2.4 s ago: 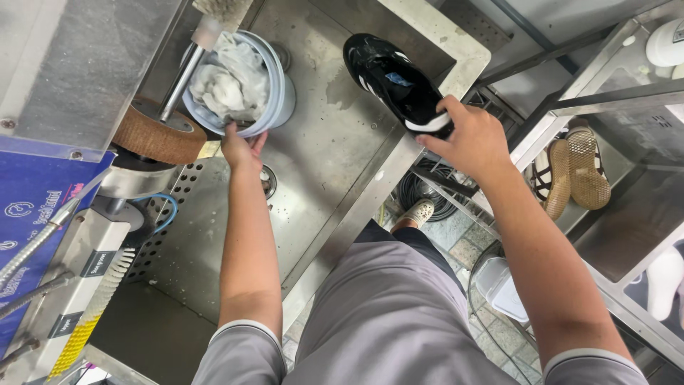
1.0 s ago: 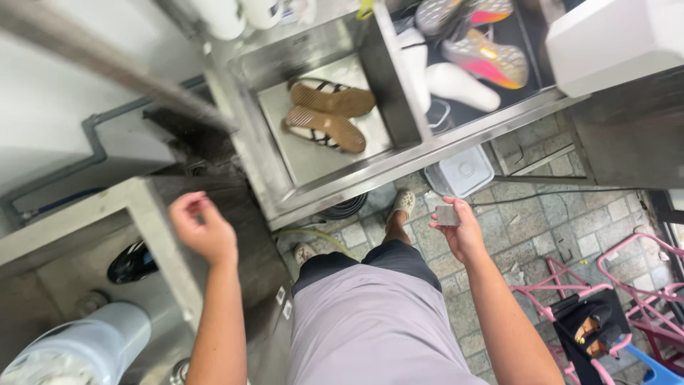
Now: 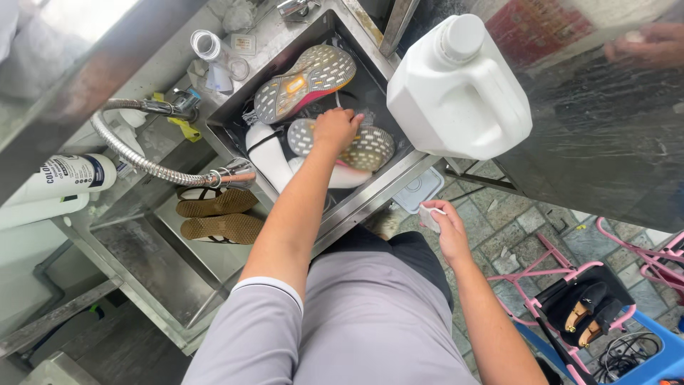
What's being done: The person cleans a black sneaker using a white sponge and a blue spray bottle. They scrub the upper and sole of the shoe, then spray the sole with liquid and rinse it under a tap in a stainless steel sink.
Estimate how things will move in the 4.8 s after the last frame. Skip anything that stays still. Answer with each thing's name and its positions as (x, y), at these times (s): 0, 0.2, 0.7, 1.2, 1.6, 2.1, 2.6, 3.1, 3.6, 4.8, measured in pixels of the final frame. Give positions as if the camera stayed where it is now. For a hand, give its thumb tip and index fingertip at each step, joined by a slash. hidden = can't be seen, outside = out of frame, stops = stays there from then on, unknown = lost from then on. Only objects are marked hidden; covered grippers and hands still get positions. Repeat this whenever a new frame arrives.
black sneaker with white stripes: hidden hidden hidden hidden hidden hidden (353, 98) (354, 103) (371, 84) (350, 19)
white sponge: (430, 217) (434, 195) (445, 179) (431, 174) (431, 167) (424, 170) (391, 142) (370, 134) (408, 108) (421, 108)
grey, pink and orange running shoe: (344, 144) (349, 150) (334, 152) (356, 109) (389, 18) stops
left hand: (360, 118)/(350, 121) (340, 121)/(332, 118) (287, 123)/(252, 119) (339, 142)/(347, 147) (363, 124)/(374, 127) (366, 107)/(373, 109) (356, 114)/(334, 109) (346, 83)/(322, 94) (322, 98)/(309, 83) (374, 55)/(319, 0)
right hand: (434, 214)/(425, 207) (434, 194)/(426, 190) (442, 181)/(435, 176) (430, 177)/(424, 173) (430, 171)/(423, 166) (428, 182)/(418, 172) (379, 146)/(381, 143) (360, 117)/(357, 121) (409, 76)/(387, 90) (405, 111)/(400, 98)

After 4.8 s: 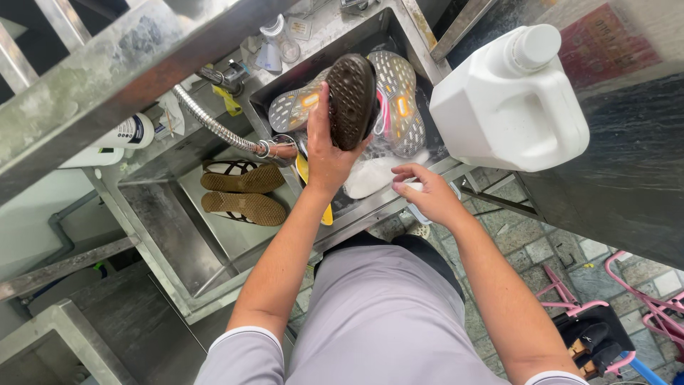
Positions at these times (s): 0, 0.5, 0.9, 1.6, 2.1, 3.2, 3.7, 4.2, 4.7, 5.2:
black sneaker with white stripes: (351, 102) (388, 83) (336, 153) (265, 372) outside (240, 359) (223, 345) (227, 347) (262, 374) (269, 359)
white sponge: (411, 188) (403, 190) (387, 210) (271, 345) (208, 350) hidden (173, 371) stops
left hand: (371, 135)/(321, 84) (364, 104)/(369, 55) (352, 166)/(333, 150) outside outside outside unknown
right hand: (396, 186)/(394, 171) (398, 181)/(398, 164) (405, 182)/(400, 158) (289, 316)/(280, 303) (236, 330)/(222, 328) (230, 351)/(234, 341) (207, 336)/(218, 327) (210, 336)/(223, 328) (240, 376)/(254, 366) outside

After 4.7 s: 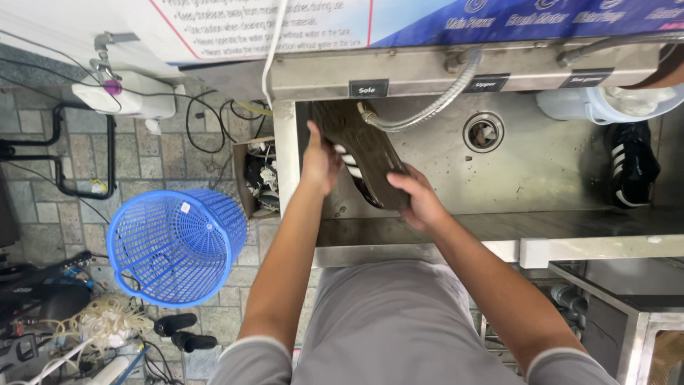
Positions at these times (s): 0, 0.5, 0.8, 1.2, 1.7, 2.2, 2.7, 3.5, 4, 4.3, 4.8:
black sneaker with white stripes: (361, 153) (367, 147) (369, 158) (367, 163) (370, 161) (362, 182) (363, 199) (359, 211) (321, 232) (239, 290) (354, 183)
blue spray gun with white bottle: hidden hidden hidden hidden hidden hidden hidden hidden hidden (403, 201) (496, 241)
left hand: (309, 123)/(335, 125) (323, 92)/(346, 99) (326, 108)/(341, 101) (326, 112)/(342, 110) (323, 120)/(341, 111) (327, 179)/(328, 167) (324, 206)/(320, 192) (315, 249)/(312, 228) (294, 289)/(280, 263) (240, 345)/(218, 317) (338, 227)/(319, 210)
right hand: (395, 175)/(383, 162) (376, 141)/(358, 144) (384, 178)/(371, 169) (376, 185)/(365, 173) (387, 195)/(376, 177) (441, 179)/(445, 161) outside outside outside (397, 238)/(375, 212) (497, 276)/(489, 260)

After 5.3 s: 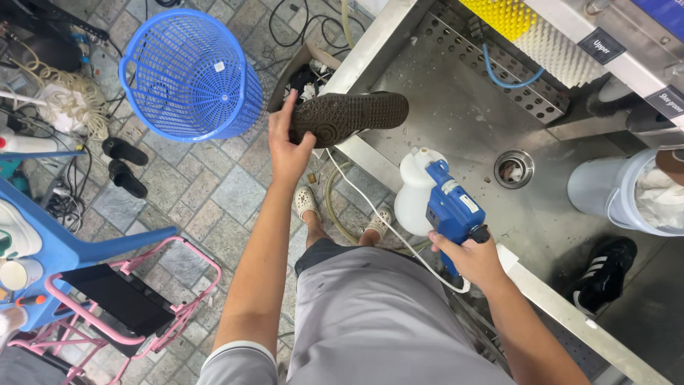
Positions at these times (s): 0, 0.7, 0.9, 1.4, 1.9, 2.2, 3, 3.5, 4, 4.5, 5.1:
black sneaker with white stripes: (346, 115) (363, 113) stops
blue spray gun with white bottle: (444, 203) (430, 197) (429, 196) (430, 195) (431, 194) (428, 196) (415, 197) stops
left hand: (309, 136)/(293, 92) (348, 153)/(332, 94) (350, 153)/(333, 93) (350, 156)/(330, 91) (350, 158)/(330, 92) (349, 158)/(328, 89) (348, 160)/(328, 88) (349, 160)/(328, 88) (348, 160)/(328, 88) (344, 154)/(323, 96) (344, 154)/(322, 94)
right hand: (434, 237)/(436, 228) (424, 229)/(431, 215) (423, 229)/(430, 215) (424, 228)/(428, 218) (425, 226)/(432, 215) (424, 229)/(430, 217) (413, 231)/(419, 217) stops

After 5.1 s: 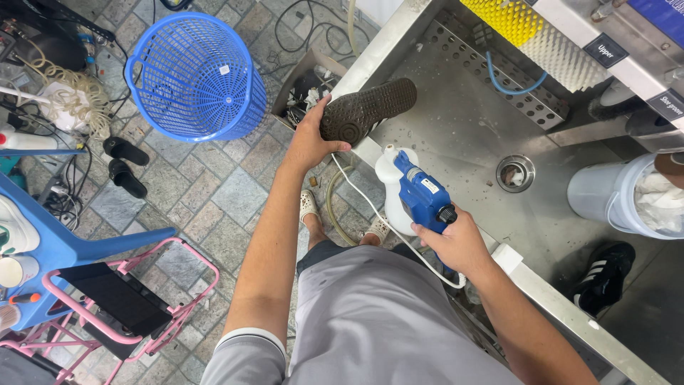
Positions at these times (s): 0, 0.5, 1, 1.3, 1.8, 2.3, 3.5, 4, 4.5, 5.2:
left hand: (349, 153)/(326, 93) (347, 153)/(326, 93) (347, 153)/(325, 92) (348, 153)/(325, 91) (349, 152)/(325, 92) (334, 124)/(330, 93) (333, 128)/(329, 96) (334, 128)/(329, 97) (334, 130)/(330, 98) (338, 138)/(329, 103)

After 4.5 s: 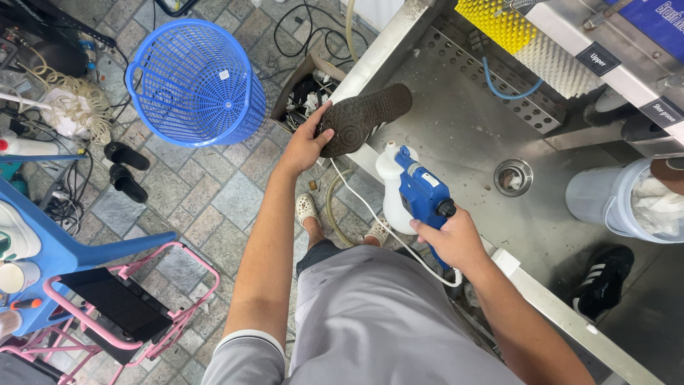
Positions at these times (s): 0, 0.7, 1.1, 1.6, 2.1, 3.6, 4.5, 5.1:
black sneaker with white stripes: (362, 118) (357, 117) (359, 111) (363, 109) (361, 111) (333, 118) (247, 38) (296, 50)
left hand: (334, 133)/(330, 102) (338, 142)/(328, 107) (335, 144)/(326, 104) (335, 141)/(328, 102) (332, 142)/(326, 106) (267, 126)/(274, 111) (154, 21)/(175, 17) outside

